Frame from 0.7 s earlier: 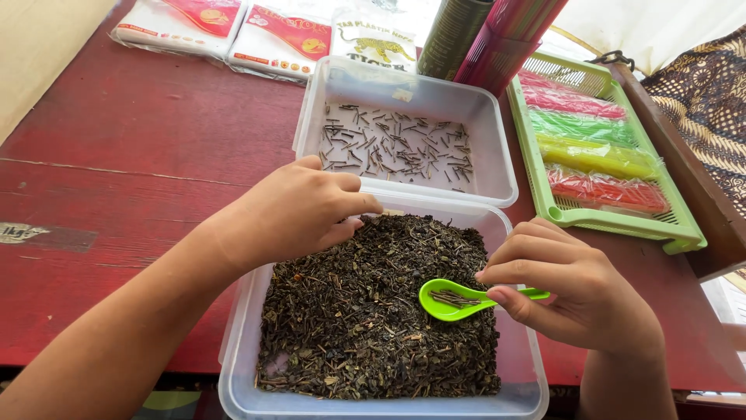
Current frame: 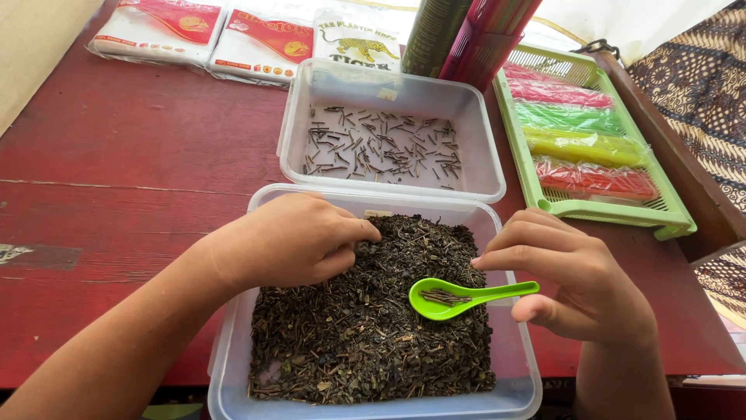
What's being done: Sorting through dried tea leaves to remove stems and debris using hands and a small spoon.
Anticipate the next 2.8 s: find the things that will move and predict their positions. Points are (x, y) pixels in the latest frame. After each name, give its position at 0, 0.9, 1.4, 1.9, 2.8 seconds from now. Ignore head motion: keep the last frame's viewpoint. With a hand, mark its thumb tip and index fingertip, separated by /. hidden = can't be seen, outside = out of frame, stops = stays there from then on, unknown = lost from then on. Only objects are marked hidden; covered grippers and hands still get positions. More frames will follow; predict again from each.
left hand: (349, 251)/(377, 240) (340, 243)/(376, 220) (344, 247)/(343, 234) (343, 302)/(343, 273) (341, 324)/(348, 284)
right hand: (523, 318)/(478, 269) (527, 295)/(485, 256) (513, 288)/(480, 253) (506, 282)/(478, 252) (494, 279)/(475, 250)

